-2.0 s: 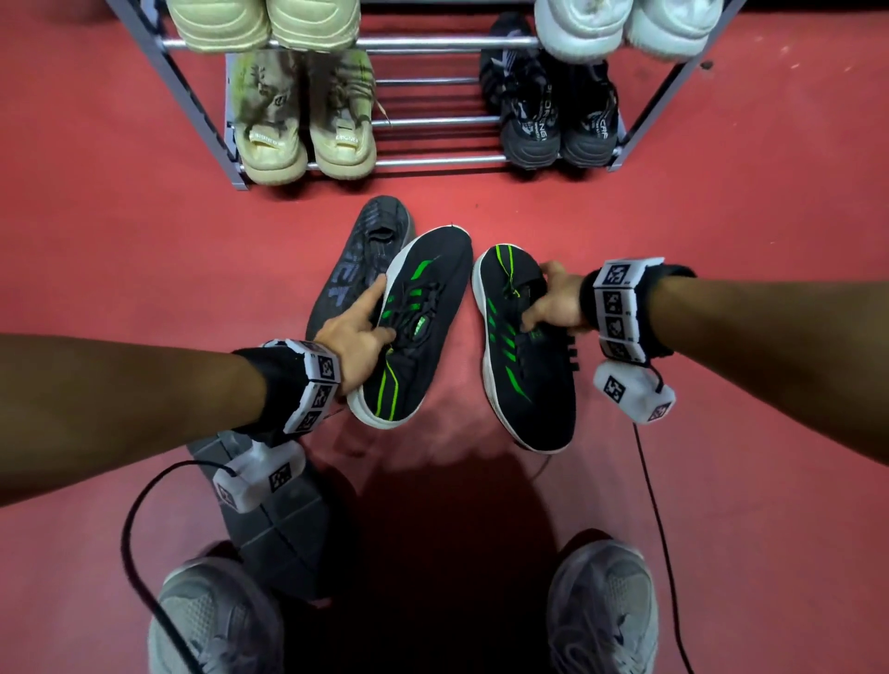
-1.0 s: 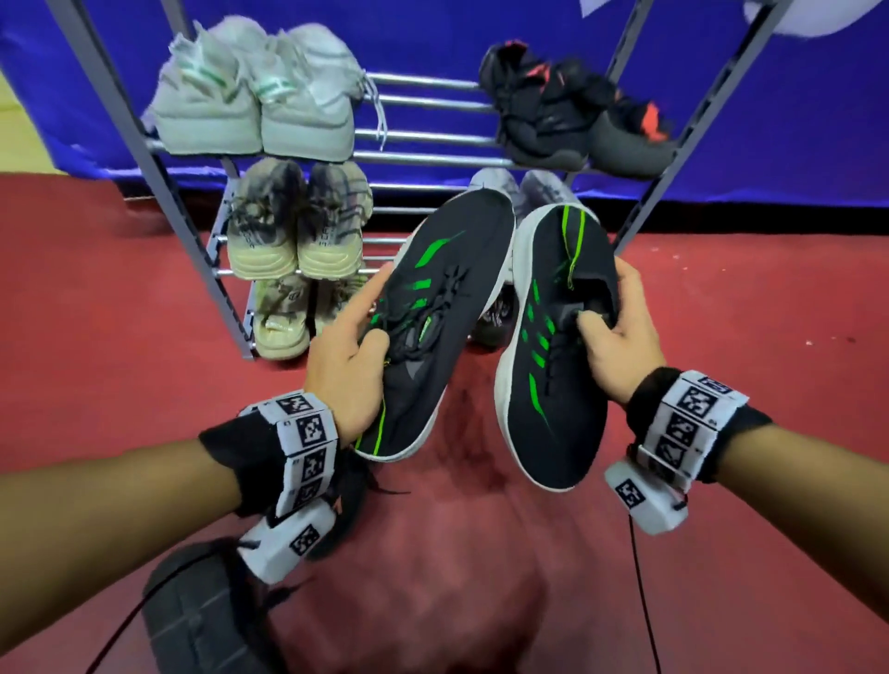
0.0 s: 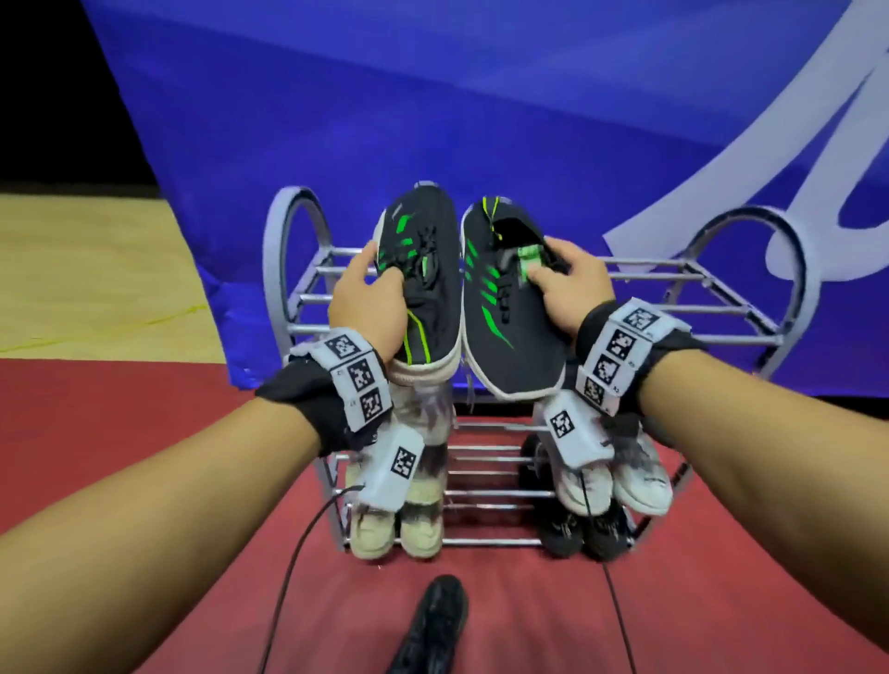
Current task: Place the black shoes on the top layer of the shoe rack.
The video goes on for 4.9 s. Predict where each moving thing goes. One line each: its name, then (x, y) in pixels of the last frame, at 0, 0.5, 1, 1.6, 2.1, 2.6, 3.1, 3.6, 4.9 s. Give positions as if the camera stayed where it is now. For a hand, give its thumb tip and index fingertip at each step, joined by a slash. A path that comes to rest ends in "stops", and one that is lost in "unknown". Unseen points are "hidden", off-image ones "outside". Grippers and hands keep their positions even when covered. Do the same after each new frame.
black sneaker with green stripes: (420, 278) (400, 291) (390, 277) (352, 278) (342, 287) stops
black sneaker with green stripes: (510, 299) (491, 298) (469, 275) (427, 271) (432, 280) stops
dark gray sneaker with orange marks: (432, 628) (432, 628) (432, 628) (432, 628) (432, 628) (432, 628) outside outside outside
left hand: (389, 273)/(377, 236) (368, 269)/(377, 293) (430, 336)/(375, 254) (376, 339)/(321, 254) (401, 437)/(371, 423) (388, 598)/(392, 571) outside outside (430, 672)/(385, 654)
right hand: (527, 265)/(530, 239) (479, 304)/(504, 260) (432, 332)/(474, 259) (383, 326)/(429, 271) (414, 428)/(422, 372) (447, 651)/(429, 612) outside/(392, 650) outside/(422, 647) outside/(508, 624)

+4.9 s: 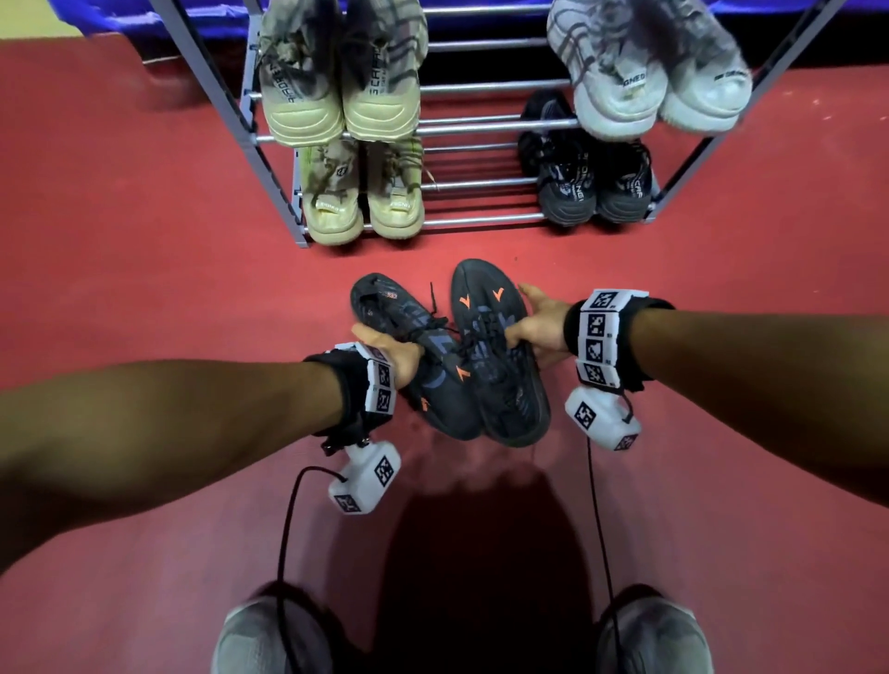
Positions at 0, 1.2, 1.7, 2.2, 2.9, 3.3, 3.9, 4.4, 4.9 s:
dark gray sneaker with orange marks: (497, 350) outside hidden hidden hidden hidden hidden hidden hidden
dark gray sneaker with orange marks: (420, 354) outside outside hidden outside hidden hidden hidden hidden
left hand: (423, 340)/(374, 334) (614, 95)/outside unknown
right hand: (507, 343)/(507, 293) (798, 127)/outside outside outside outside outside outside unknown

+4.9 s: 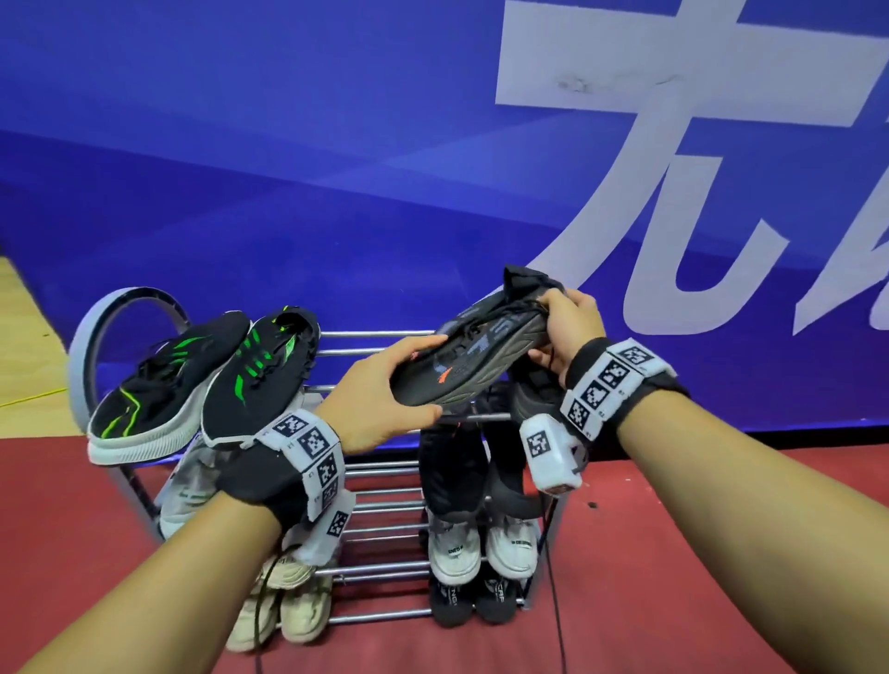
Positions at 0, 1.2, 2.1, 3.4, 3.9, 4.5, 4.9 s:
black sneaker with green stripes: (261, 375) (261, 375) (261, 375) (261, 375) (261, 375) (261, 375) (279, 370)
dark gray sneaker with orange marks: (535, 392) (535, 392) (517, 349) (523, 344) (524, 366) stops
dark gray sneaker with orange marks: (472, 347) (434, 353) (463, 357) (468, 349) (451, 365) stops
left hand: (442, 410)/(448, 339) (433, 353)/(410, 348) (504, 411)/(461, 355) (505, 386)/(469, 347) (330, 396)/(327, 360) (237, 426)/(218, 392) (256, 406)/(239, 367)
right hand: (536, 295)/(540, 295) (419, 392)/(474, 365) (512, 396)/(528, 361) (514, 386)/(513, 365) (353, 414)/(350, 380) (259, 435)/(246, 406) (305, 445)/(287, 393)

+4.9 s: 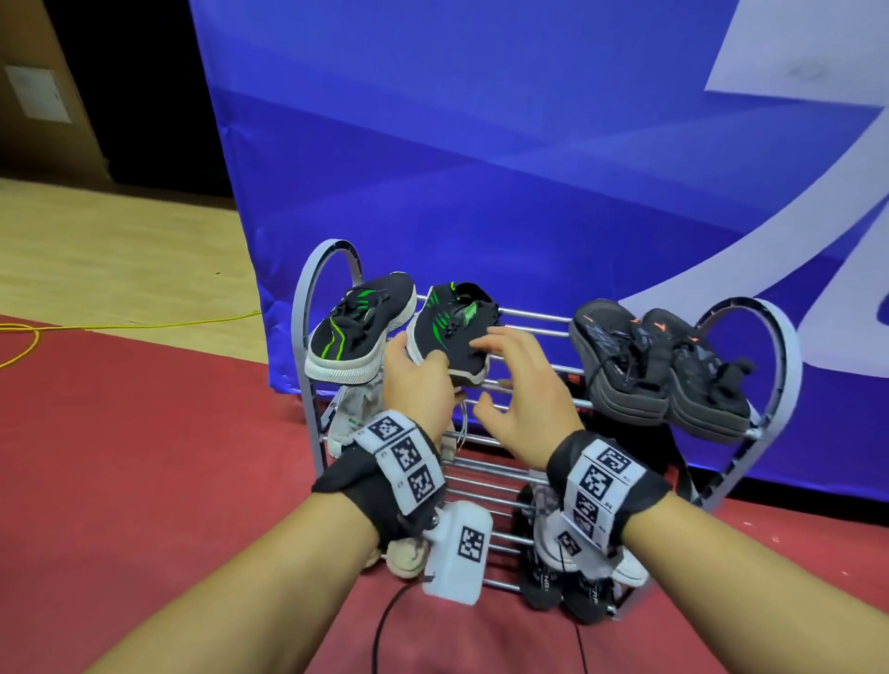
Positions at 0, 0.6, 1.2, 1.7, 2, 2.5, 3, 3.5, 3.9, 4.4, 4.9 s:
black sneaker with green stripes: (453, 329) (467, 352) (461, 301) (475, 316) (483, 321) (467, 328) (443, 327) (437, 327) stops
left hand: (447, 356)/(433, 319) (390, 350)/(424, 315) (458, 308)/(420, 294) (443, 297)/(394, 281) (475, 338)/(467, 327) (391, 333)/(395, 311) (375, 357)/(334, 330) (384, 353)/(353, 332) (327, 399)/(308, 386) (366, 440)/(346, 420) (474, 445)/(463, 410)
right hand: (481, 399)/(470, 350) (506, 386)/(500, 298) (490, 352)/(514, 297) (495, 370)/(517, 320) (478, 337)/(511, 328) (445, 376)/(482, 333) (403, 368)/(458, 325) (394, 371)/(447, 331) (450, 440)/(462, 409) (407, 468)/(422, 439) (524, 461)/(522, 438)

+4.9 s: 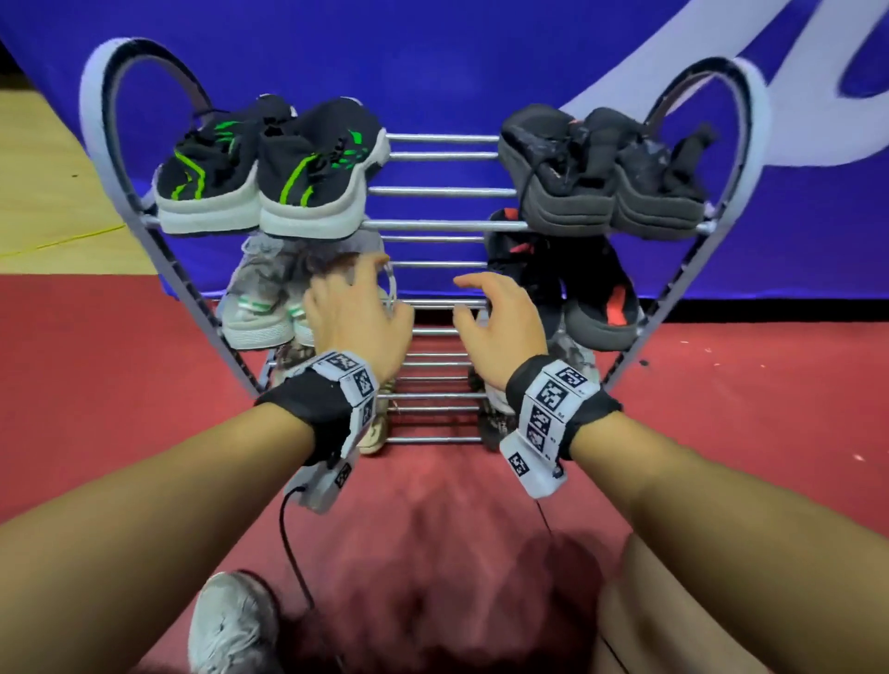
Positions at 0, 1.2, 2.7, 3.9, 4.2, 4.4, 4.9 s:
black shoe with red accents: (520, 264) (478, 265) (494, 270) (535, 285) (532, 288) stops
left hand: (398, 302)/(380, 264) (427, 295)/(438, 294) (479, 264)/(466, 273) (527, 297)/(509, 269) (532, 304)/(514, 278) (535, 306)/(514, 283) (528, 305)/(495, 268)
right hand: (458, 310)/(455, 286) (558, 295)/(558, 268) (498, 283)/(543, 282) (582, 315)/(624, 282) (578, 315)/(607, 269) (557, 309)/(573, 284) (554, 310)/(568, 286)

